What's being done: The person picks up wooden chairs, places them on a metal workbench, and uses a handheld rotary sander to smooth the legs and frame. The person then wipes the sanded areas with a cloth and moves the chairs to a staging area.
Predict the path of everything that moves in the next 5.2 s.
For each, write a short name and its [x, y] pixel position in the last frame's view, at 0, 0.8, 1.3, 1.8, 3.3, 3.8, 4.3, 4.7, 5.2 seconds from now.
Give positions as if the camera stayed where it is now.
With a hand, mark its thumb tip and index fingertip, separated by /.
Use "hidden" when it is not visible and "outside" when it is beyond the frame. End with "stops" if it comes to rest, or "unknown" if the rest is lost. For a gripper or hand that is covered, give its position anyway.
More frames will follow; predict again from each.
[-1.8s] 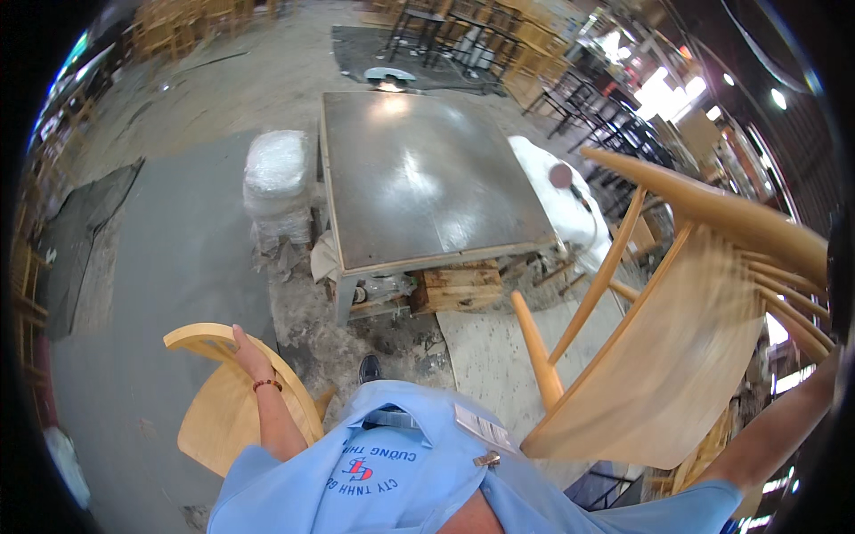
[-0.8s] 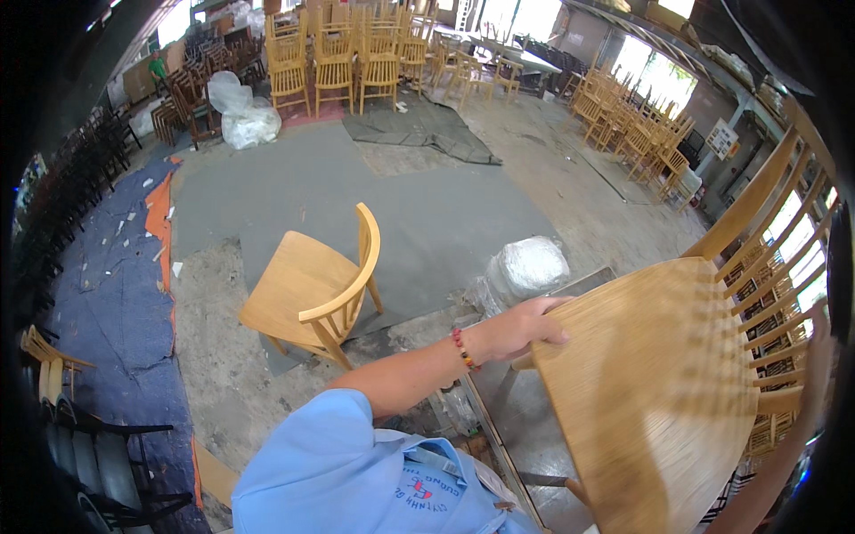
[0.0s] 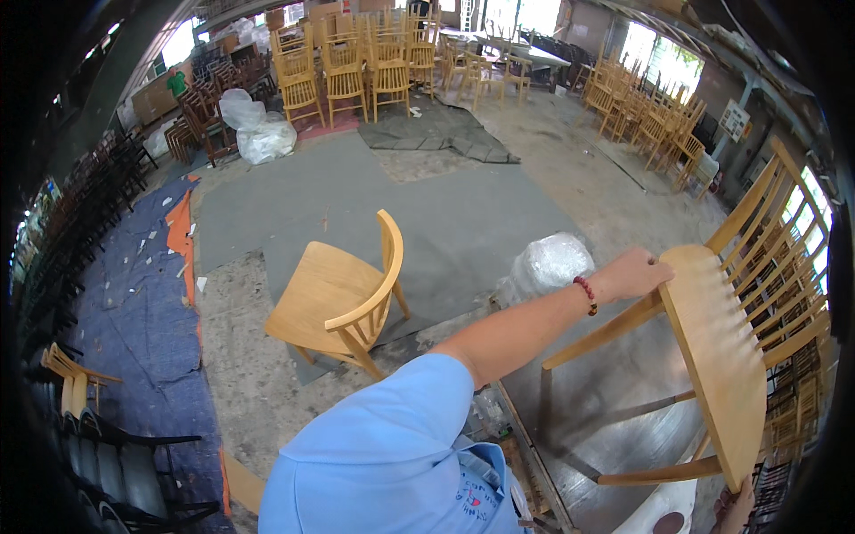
light wooden spindle-back chair: [712, 350] [710, 335] [710, 355] [651, 522] outside hidden hidden hidden hidden
left hand: [672, 273]/[660, 284] [661, 254]/[659, 258] [610, 315]/[623, 287] [509, 492]/[543, 473] unknown
right hand: [756, 473]/[752, 472] [741, 469]/[739, 462] unknown

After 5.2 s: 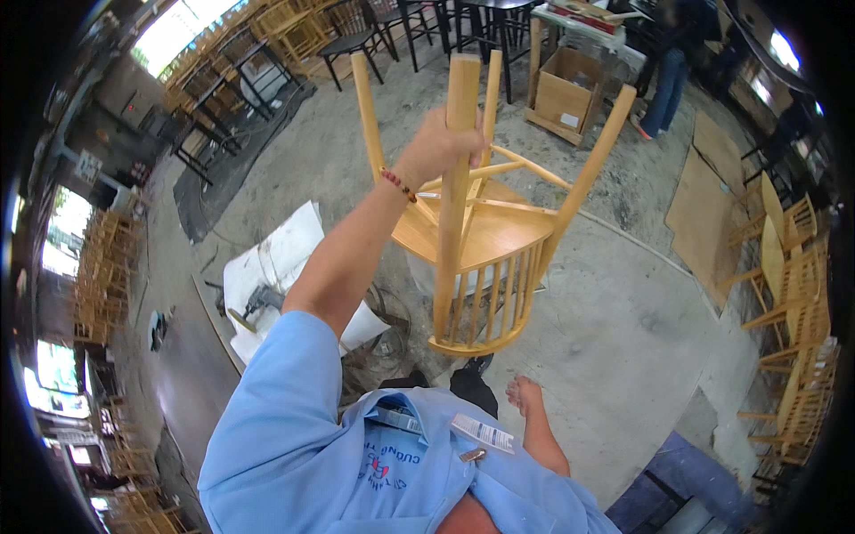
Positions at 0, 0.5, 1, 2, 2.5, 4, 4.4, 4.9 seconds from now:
light wooden spindle-back chair: [478, 230] [448, 239] [456, 237] [456, 237] [452, 242] [449, 243] [462, 236] [456, 235]
handheld rotary sander: [265, 302] [265, 302] [264, 298] [478, 418] [518, 370] [685, 311] [652, 249] [644, 207]
left hand: [483, 149]/[475, 137] [427, 322]/[429, 307] [323, 298]/[310, 305] [472, 455]/[472, 443] [436, 363]/[414, 341] [491, 351]/[485, 332] [607, 263]/[604, 249] [605, 270]/[602, 257]
right hand: [516, 374]/[512, 375] [529, 380]/[529, 380] [545, 426]/[550, 422] [514, 379]/[489, 385] [567, 344]/[570, 316] [709, 312]/[721, 293] [655, 270]/[657, 237] [662, 239]/[664, 212]

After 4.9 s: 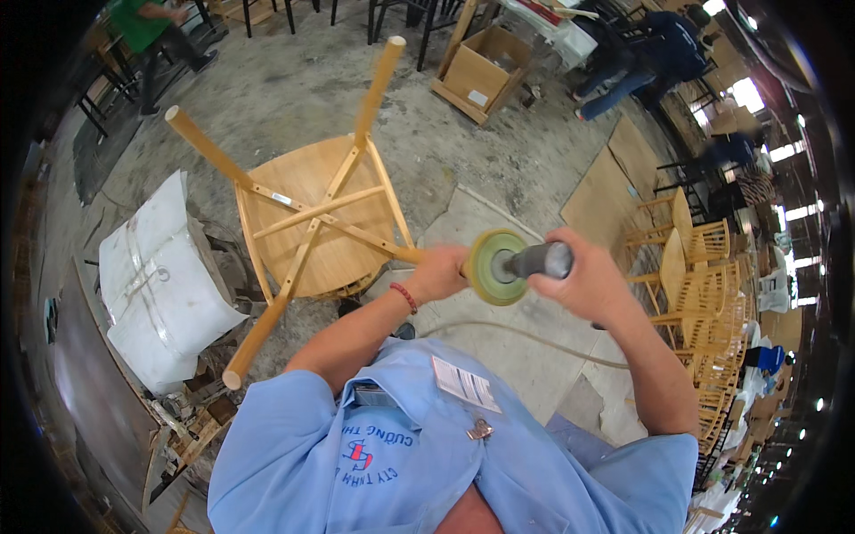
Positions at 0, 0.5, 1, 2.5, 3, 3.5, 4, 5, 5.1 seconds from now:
light wooden spindle-back chair: [318, 220] [323, 197] [314, 191] [314, 207] [324, 215] [314, 220] stops
handheld rotary sander: [528, 263] [480, 40] [458, 11] [230, 58] outside [584, 301] [186, 271] [131, 288] [131, 288]
left hand: [477, 284]/[476, 268] [413, 90]/[396, 73] [424, 78]/[417, 73] [223, 105]/[215, 103] [219, 111]/[210, 111] [398, 323]/[400, 284] [218, 419]/[208, 363] [171, 407]/[165, 415] [173, 409]/[169, 417]
right hand: [548, 277]/[558, 243] [491, 47]/[505, 46] [453, 12]/[471, 14] [177, 70]/[199, 51] outside [651, 256]/[603, 227] [114, 290]/[110, 273] [322, 354]/[332, 352] [318, 353]/[326, 350]

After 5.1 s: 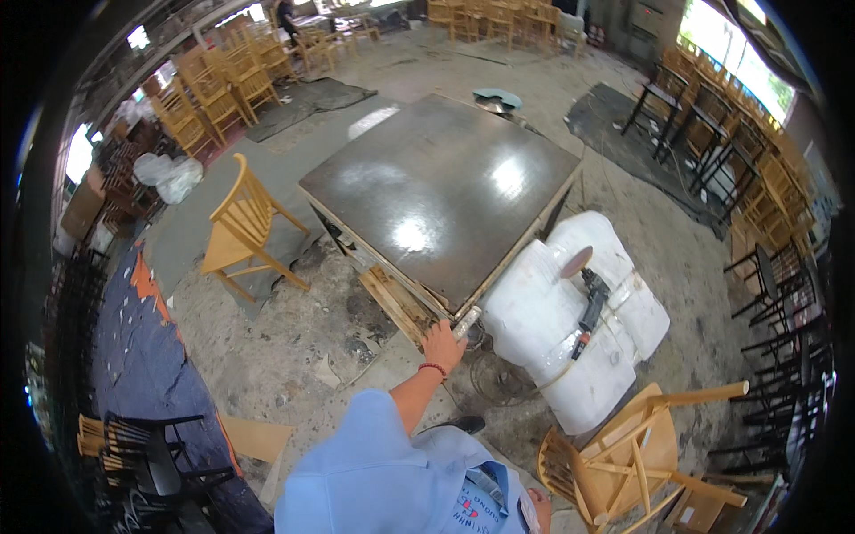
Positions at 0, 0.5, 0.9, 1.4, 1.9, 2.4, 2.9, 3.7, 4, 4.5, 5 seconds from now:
small plastic bottle with cloth wad: [466, 323] [543, 398] [638, 518] outside outside hidden outside hidden hidden hidden [767, 367]
left hand: [470, 339]/[456, 326] [541, 400]/[539, 388] [614, 475]/[614, 476] [576, 514]/[592, 503] [578, 512]/[594, 502] [590, 504]/[592, 497] [586, 502]/[589, 496] [572, 511]/[580, 503] [566, 509]/[575, 501] [573, 510]/[579, 503] [579, 513]/[583, 505]
right hand: [533, 494]/[531, 495] [557, 446]/[572, 420] [627, 505]/[649, 500] [597, 531]/[614, 530] [597, 527]/[614, 524] outside outside [746, 521]/[744, 522] [756, 500]/[753, 502] [763, 491]/[763, 491] [757, 367]/[758, 363]

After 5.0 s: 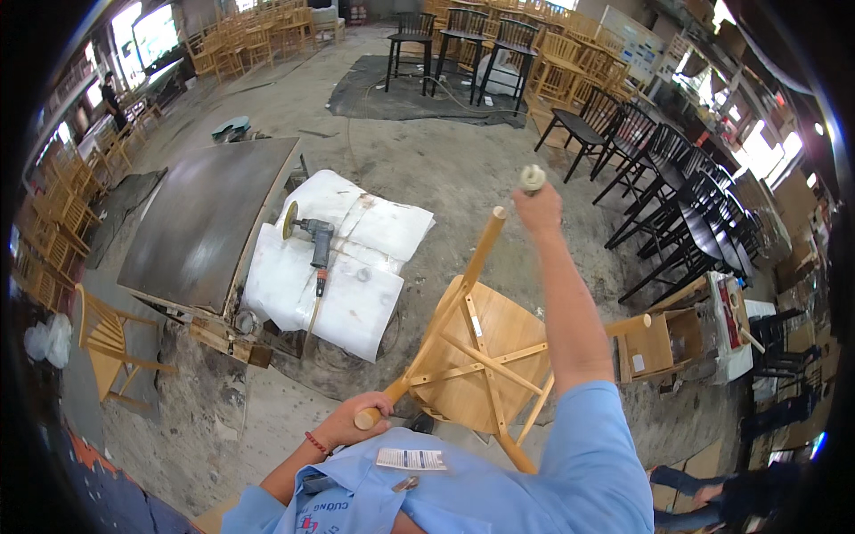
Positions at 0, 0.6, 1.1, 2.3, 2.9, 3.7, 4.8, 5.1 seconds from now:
light wooden spindle-back chair: [484, 358] [481, 359] [481, 359] [481, 359] [489, 364] [514, 508] outside outside
small plastic bottle with cloth wad: [532, 182] [504, 209] [286, 322] hidden hidden hidden hidden hidden
left hand: [389, 427]/[385, 417] [370, 402]/[370, 384] [290, 332]/[289, 332] [382, 391]/[416, 372] [425, 441]/[442, 433] outside outside outside
right hand: [512, 188]/[519, 185] [488, 211]/[496, 191] [402, 326]/[403, 299] outside [356, 519]/[360, 518] outside outside outside

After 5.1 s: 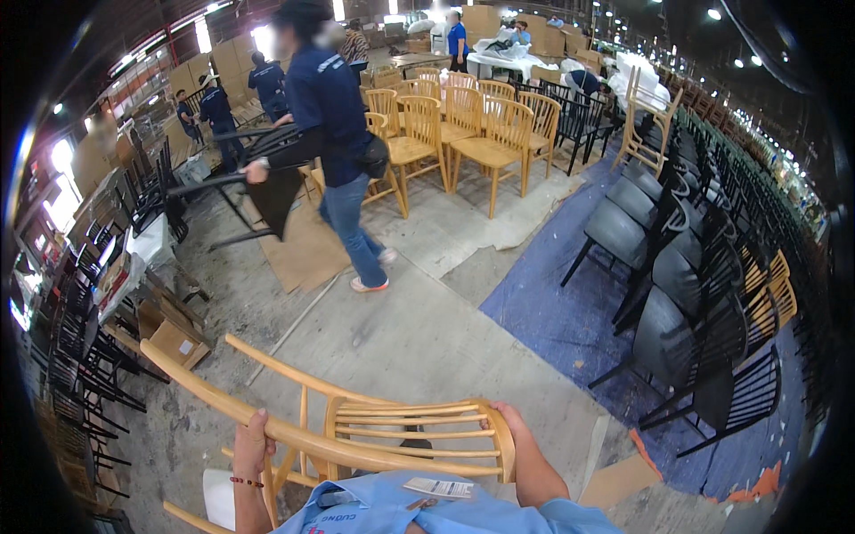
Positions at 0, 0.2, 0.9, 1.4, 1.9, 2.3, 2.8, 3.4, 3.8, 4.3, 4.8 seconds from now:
light wooden spindle-back chair: [334, 438] [350, 392] [470, 254] [473, 222] [448, 164] [444, 151] [454, 152] [454, 164] [453, 159] hidden hidden
left hand: [263, 409]/[268, 424] [282, 346]/[286, 364] [438, 197]/[436, 211] [457, 183]/[458, 198] [467, 144]/[470, 152] [443, 121]/[445, 118] [422, 192]/[413, 197] [445, 197]/[438, 207] [494, 264]/[490, 275] [549, 306]/[545, 314] [616, 412]/[612, 414]
right hand: [491, 402]/[478, 409] [498, 363]/[485, 370] [571, 294]/[558, 295] [563, 253]/[552, 254] [514, 160]/[506, 163] [482, 139]/[485, 135] [484, 134]/[483, 134] [486, 130]/[486, 131] [471, 164]/[470, 165] [450, 277]/[455, 275] [449, 437]/[450, 433]

